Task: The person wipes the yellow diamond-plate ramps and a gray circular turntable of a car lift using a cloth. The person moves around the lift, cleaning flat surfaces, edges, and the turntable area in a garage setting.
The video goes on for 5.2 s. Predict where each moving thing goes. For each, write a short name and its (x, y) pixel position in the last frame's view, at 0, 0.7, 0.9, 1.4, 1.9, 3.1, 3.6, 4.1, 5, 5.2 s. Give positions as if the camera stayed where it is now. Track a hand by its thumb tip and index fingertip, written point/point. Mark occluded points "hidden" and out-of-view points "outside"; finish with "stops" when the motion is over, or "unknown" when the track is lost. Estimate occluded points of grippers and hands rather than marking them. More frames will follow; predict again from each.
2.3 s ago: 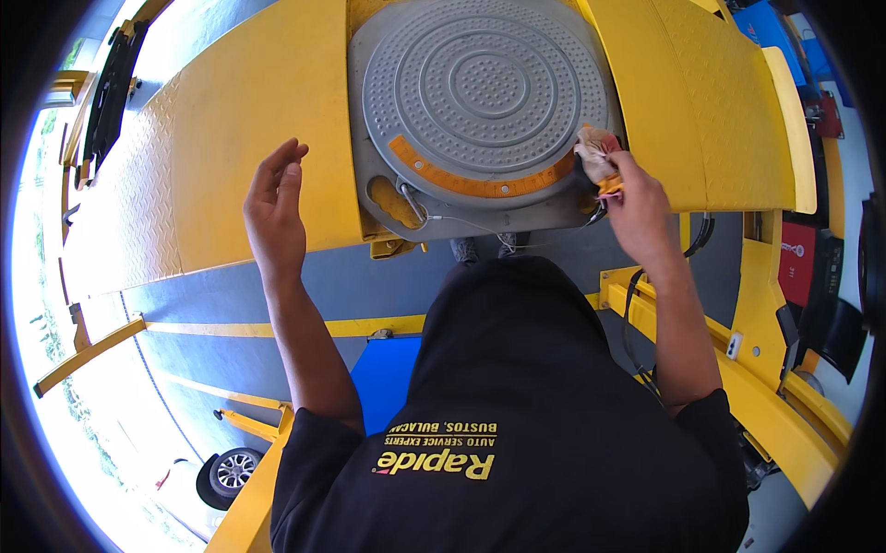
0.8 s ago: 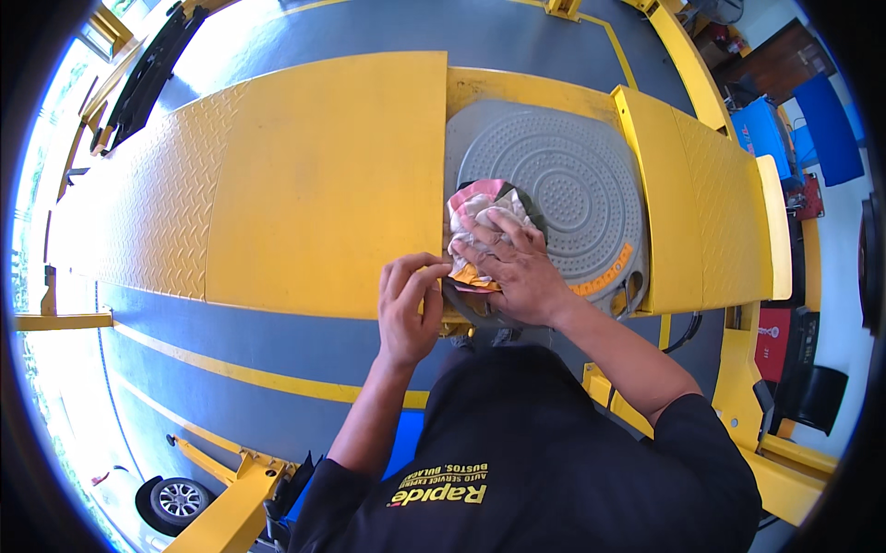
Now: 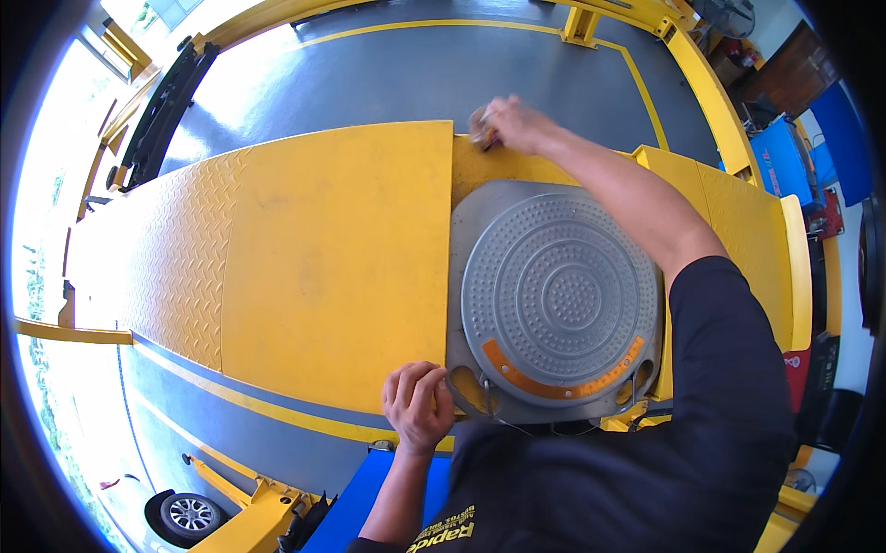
multicolored round cleaning cloth: (485, 129) (452, 131) (482, 134) (535, 120) (634, 165) (615, 102) (608, 131) (601, 158) (539, 89) (470, 157)
right hand: (498, 135)/(496, 128) (466, 138)/(460, 118) (487, 134)/(484, 119) (552, 117)/(549, 110) (607, 165)/(608, 162) (613, 98)/(622, 74) (599, 110)/(601, 100) (594, 138)/(592, 136) (540, 114)/(529, 103) (494, 142)/(474, 138)

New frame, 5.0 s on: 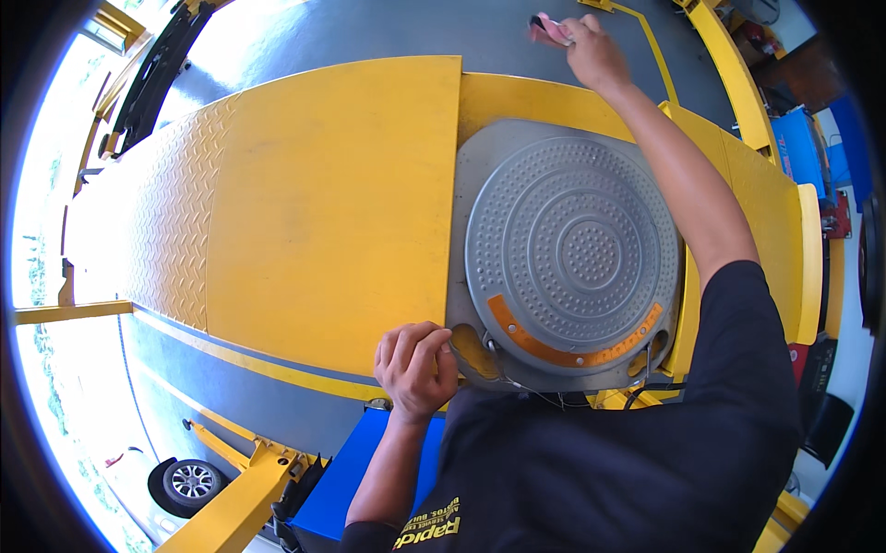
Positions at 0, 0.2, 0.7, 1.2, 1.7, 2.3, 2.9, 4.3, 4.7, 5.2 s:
multicolored round cleaning cloth: (551, 30) (475, 98) (486, 184) (507, 389) (550, 360) (623, 349) (506, 359) (621, 408) (584, 409) (478, 395)
left hand: (434, 343)/(440, 333) (436, 343)/(442, 334) (437, 339)/(438, 330) (404, 372)/(411, 358) (484, 413)/(491, 404) (471, 444)/(473, 431) (434, 440)/(438, 426) (422, 436)/(428, 424) (428, 432)/(434, 419) (415, 437)/(419, 423)
right hand: (552, 56)/(540, 45) (501, 83)/(480, 79) (459, 217)/(466, 208) (491, 362)/(496, 348) (542, 390)/(529, 374) (608, 366)/(610, 359) (512, 359)/(518, 344) (604, 384)/(611, 369) (588, 421)/(590, 405) (497, 406)/(487, 388)

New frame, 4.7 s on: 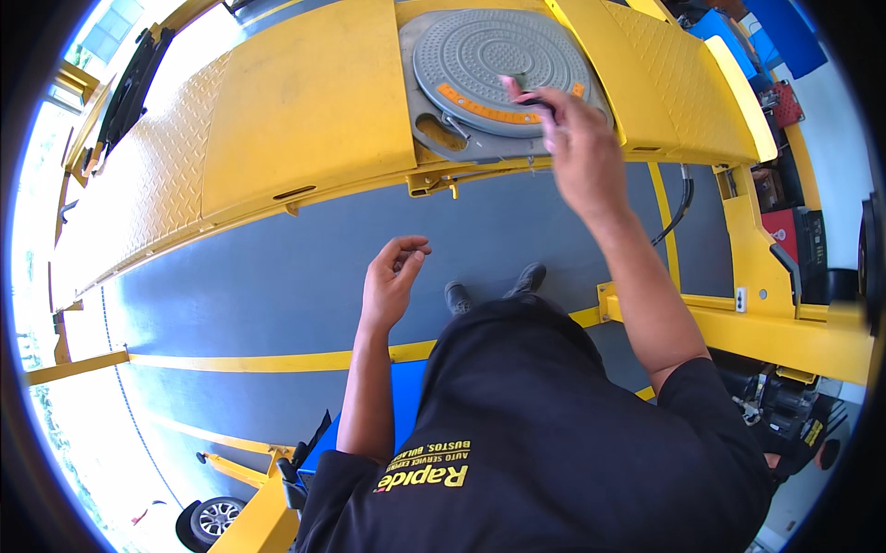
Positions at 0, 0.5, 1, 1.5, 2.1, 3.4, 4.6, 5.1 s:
multicolored round cleaning cloth: (536, 108) (459, 204) (420, 197) (587, 178) (566, 94) (446, 140) (564, 153) (467, 168)
gray circular turntable plate: (501, 72) (501, 72) (501, 72) (501, 72) (492, 19) (486, 26) stops
left hand: (418, 253)/(422, 242) (407, 274)/(409, 262) (435, 248)/(437, 236) (449, 173)/(442, 153) (435, 94)/(433, 80) (366, 287)/(366, 277) (387, 279)/(387, 264) (395, 289)/(393, 270)
right hand: (550, 128)/(537, 99) (480, 215)/(464, 192) (443, 204)/(427, 183) (595, 159)/(594, 154) (565, 80)/(576, 86) (443, 155)/(428, 142) (548, 166)/(554, 151) (468, 161)/(457, 140)

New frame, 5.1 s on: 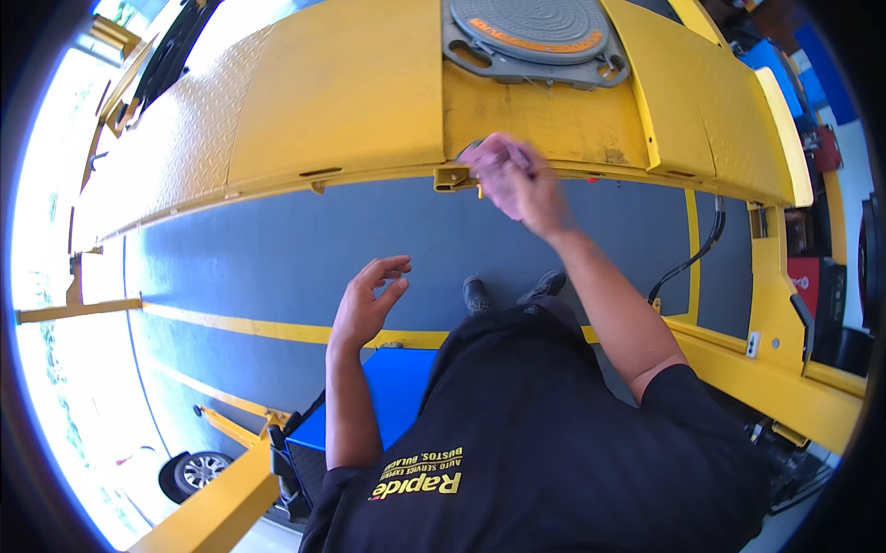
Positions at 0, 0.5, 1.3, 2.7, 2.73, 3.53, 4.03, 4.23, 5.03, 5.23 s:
multicolored round cleaning cloth: (494, 170) (507, 201) (610, 128) (605, 183) (606, 187) (392, 83) (427, 81) (413, 26) (377, 118) (364, 141)
gray circular turntable plate: (532, 24) (532, 24) (532, 24) (543, 77) stops
left hand: (406, 281)/(407, 262) (391, 291)/(392, 269) (461, 104)/(458, 91) (492, 174)/(476, 161) (493, 179)/(477, 165) (415, 202)/(412, 182) (282, 183)/(256, 173) (282, 195)/(235, 193) (243, 179)/(227, 166) (246, 150)/(235, 136)
right hand: (496, 163)/(488, 140) (507, 201)/(498, 192) (598, 146)/(609, 116) (611, 179)/(611, 178) (613, 184)/(612, 182) (397, 121)/(399, 97) (392, 95)/(389, 59) (376, 34)/(380, 5) (346, 128)/(359, 90) (342, 164)/(343, 125)

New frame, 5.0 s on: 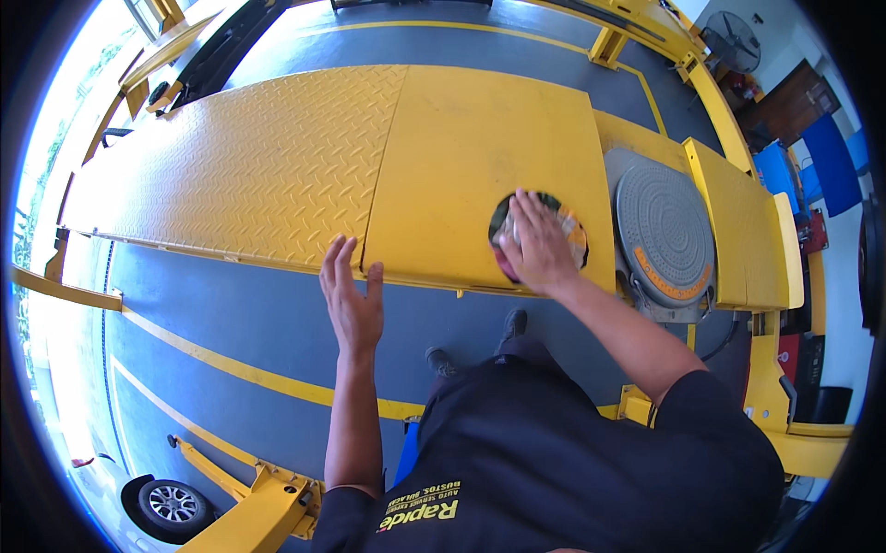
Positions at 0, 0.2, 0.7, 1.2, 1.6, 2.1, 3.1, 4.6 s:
multicolored round cleaning cloth: (537, 238) (536, 265) (515, 142) (471, 123) (516, 239) (425, 100) (452, 85) (596, 208)
left hand: (378, 266)/(352, 241) (386, 231)/(373, 208) (381, 237)/(367, 221) (379, 226)/(370, 208) (378, 229)/(367, 211) (381, 239)/(370, 219) (382, 240)/(373, 223) (378, 242)/(364, 220)
right hand: (503, 238)/(517, 200) (507, 281)/(508, 239) (486, 145)/(491, 114) (438, 121)/(454, 92) (488, 256)/(488, 210) (393, 99)/(411, 73) (417, 77)/(438, 57) (578, 207)/(582, 174)

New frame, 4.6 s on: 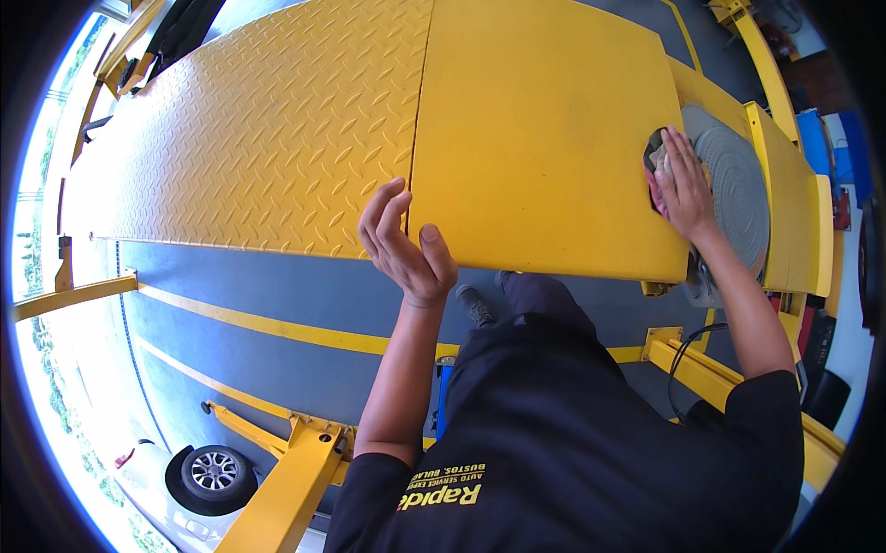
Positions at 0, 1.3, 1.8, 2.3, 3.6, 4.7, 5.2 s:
multicolored round cleaning cloth: (671, 173) (430, 113) (587, 18) (427, 128) (402, 223) (167, 218) (330, 198)
left hand: (427, 221)/(405, 190) (407, 213)/(384, 185) (429, 220)/(404, 195) (334, 245)/(323, 208) (480, 198)/(438, 162) (165, 211)/(162, 190) (367, 196)/(353, 149)
right hand: (652, 169)/(658, 130) (390, 127)/(390, 77) outside (380, 154)/(378, 102) (463, 180)/(445, 144) (327, 283)/(309, 260) (377, 291)/(359, 266)

